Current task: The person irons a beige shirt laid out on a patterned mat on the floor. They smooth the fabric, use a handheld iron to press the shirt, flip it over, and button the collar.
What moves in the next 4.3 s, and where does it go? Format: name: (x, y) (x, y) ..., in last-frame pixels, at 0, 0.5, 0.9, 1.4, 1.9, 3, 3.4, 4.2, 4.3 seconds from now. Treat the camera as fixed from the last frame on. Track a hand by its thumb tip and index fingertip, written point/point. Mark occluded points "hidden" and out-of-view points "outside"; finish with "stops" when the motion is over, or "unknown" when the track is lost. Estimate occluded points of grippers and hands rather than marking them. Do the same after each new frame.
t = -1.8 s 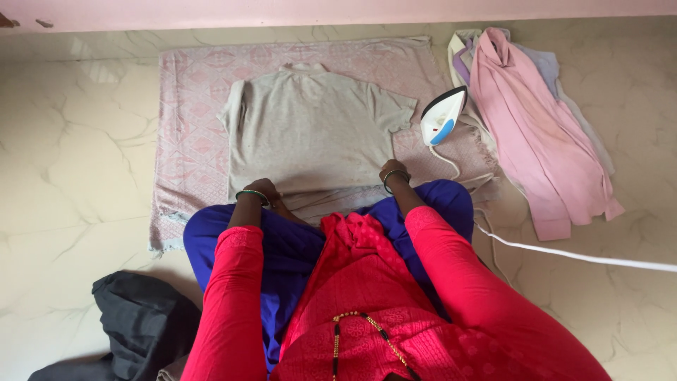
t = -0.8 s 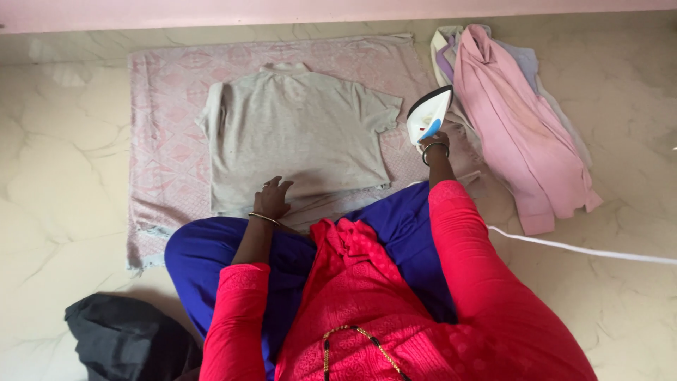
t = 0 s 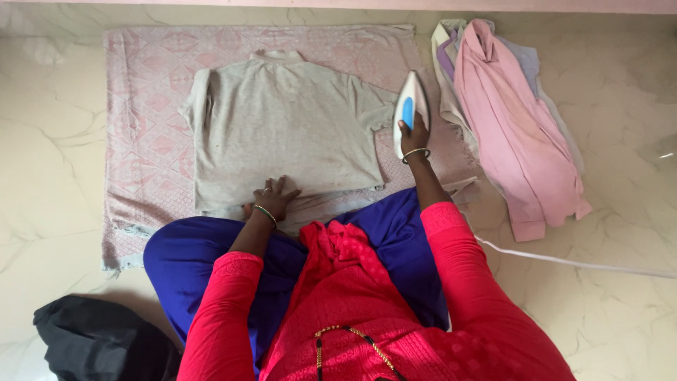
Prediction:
white and blue iron: (410, 114) (309, 155) (356, 155) (395, 154) (359, 133) (341, 95) (340, 112) (328, 119) (327, 108)
left hand: (282, 208)/(299, 189) (280, 216)/(299, 190) (285, 223)/(299, 192) (284, 220)/(297, 196) (281, 215)/(294, 197) (297, 222)/(306, 200) (297, 214)/(304, 198) (304, 216)/(295, 201) (304, 215)/(296, 201)
right hand: (398, 118)/(411, 107) (311, 154)/(310, 124) (360, 151)/(364, 125) (399, 146)/(403, 121) (361, 127)/(368, 106) (345, 110)/(353, 76) (346, 127)/(351, 93) (337, 136)/(340, 100) (336, 125)/(338, 89)

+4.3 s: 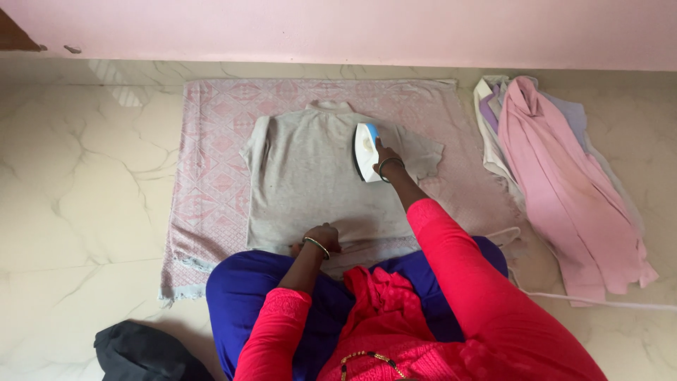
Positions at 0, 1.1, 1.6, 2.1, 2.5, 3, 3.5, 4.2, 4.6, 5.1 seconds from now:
white and blue iron: (368, 151) (368, 174) (354, 186) (340, 148) (341, 137) (368, 158) (379, 181) (313, 163) (307, 148) (306, 145)
left hand: (341, 253)/(333, 238) (330, 233)/(326, 225) (329, 245)/(315, 224) (332, 252)/(318, 225) (333, 248)/(318, 226) (330, 248)/(317, 225) (276, 222)/(271, 203) (280, 226)/(274, 216) (278, 187)/(267, 170) (258, 172)/(253, 158)
right hand: (375, 167)/(379, 135) (386, 192)/(377, 158) (377, 194)/(364, 169) (353, 161)/(351, 134) (352, 147)/(352, 119) (375, 170)/(381, 140) (393, 193)/(389, 164) (319, 176)/(320, 148) (314, 159)/(313, 132) (315, 159)/(311, 131)

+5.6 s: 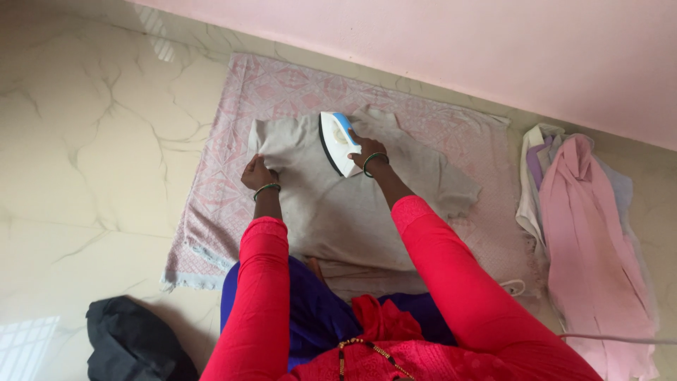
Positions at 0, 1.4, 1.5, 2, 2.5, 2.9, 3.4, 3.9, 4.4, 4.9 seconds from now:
white and blue iron: (340, 143) (341, 144) (340, 144) (344, 144) (333, 153) (320, 132) (312, 152) (298, 138) (296, 143) (276, 141)
left hand: (264, 154)/(258, 152) (253, 156)/(246, 125) (253, 153)/(246, 122) (280, 160)/(239, 137) (322, 228)/(308, 218) (326, 215)/(316, 193) (329, 214)/(316, 201) (330, 216)/(316, 209) (346, 260)/(339, 242) (347, 255)/(338, 240)
right hand: (350, 158)/(349, 128) (352, 159)/(351, 130) (351, 160)/(350, 131) (353, 159)/(354, 128) (345, 175)/(346, 139) (331, 152)/(330, 116) (328, 173)/(322, 137) (311, 158)/(305, 121) (321, 159)/(302, 125) (298, 159)/(283, 124)

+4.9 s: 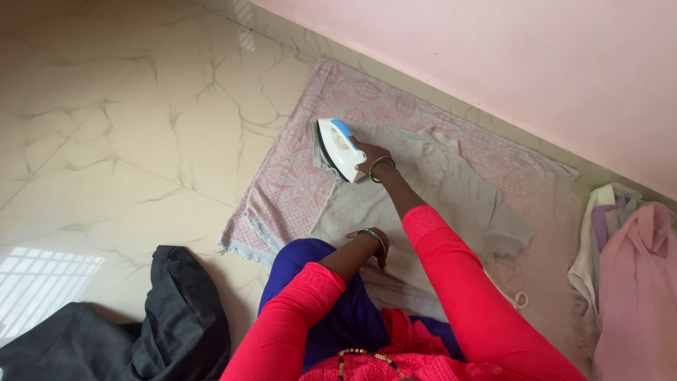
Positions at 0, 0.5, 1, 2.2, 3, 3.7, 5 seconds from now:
white and blue iron: (340, 148) (344, 149) (382, 163) (405, 222) (466, 196) (457, 246) (594, 311)
left hand: (383, 273)/(376, 257) (368, 245)/(356, 234) (366, 248)/(354, 232) (344, 247)/(339, 220) (344, 252)/(334, 220) (351, 247)/(340, 218) (347, 260)/(344, 212)
right hand: (356, 169)/(350, 134) (352, 171)/(351, 136) (380, 185)/(394, 154) (401, 252)/(415, 218) (460, 214)/(483, 188) (441, 267)/(472, 243) (563, 312)/(587, 333)

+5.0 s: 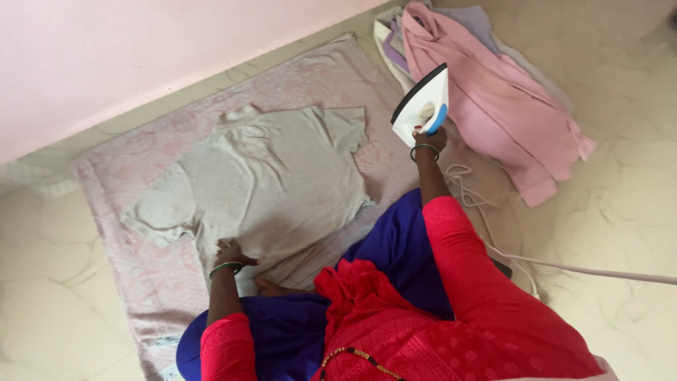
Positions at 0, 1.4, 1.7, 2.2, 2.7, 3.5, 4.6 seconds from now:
white and blue iron: (422, 106) (391, 119) stops
beige short-sleeved shirt: (273, 190) (266, 190) (264, 183) (265, 185) (251, 190) (245, 189) (243, 183)
left hand: (265, 263)/(229, 236) (251, 277)/(228, 235) (238, 260)/(235, 235) (219, 249)/(219, 247) (332, 230)/(335, 218) (319, 235)/(325, 227) (320, 232)/(325, 227)
right hand: (411, 127)/(433, 123) (345, 191)/(356, 189) (355, 199)/(358, 200) (341, 209)/(348, 210) (345, 163)/(350, 165) (345, 157)/(353, 141) (349, 149)/(349, 133)

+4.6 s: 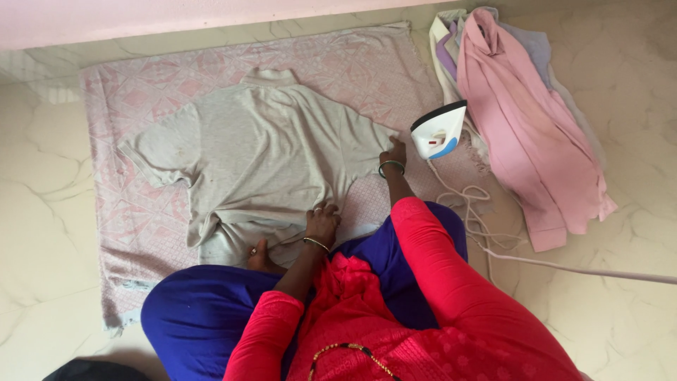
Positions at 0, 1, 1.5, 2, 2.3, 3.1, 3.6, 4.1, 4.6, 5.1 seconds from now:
white and blue iron: (438, 131) (438, 131) (443, 122) (447, 126) (446, 127) (340, 140) (371, 150) (368, 128) (376, 137) (384, 125)
left hand: (332, 228)/(338, 223) (332, 233)/(343, 214) (334, 241)/(336, 213) (337, 247)/(337, 214) (341, 257)/(338, 214) (344, 258)/(339, 216) (347, 255)/(340, 216) stops
right hand: (385, 151)/(389, 134) (416, 163)/(425, 162) (422, 140)/(443, 133) (424, 151)/(458, 138) (432, 139)/(448, 131) (356, 136)/(337, 110) (388, 150)/(371, 118) (382, 129)/(368, 97) (392, 134)/(376, 105) (394, 115)/(384, 91)

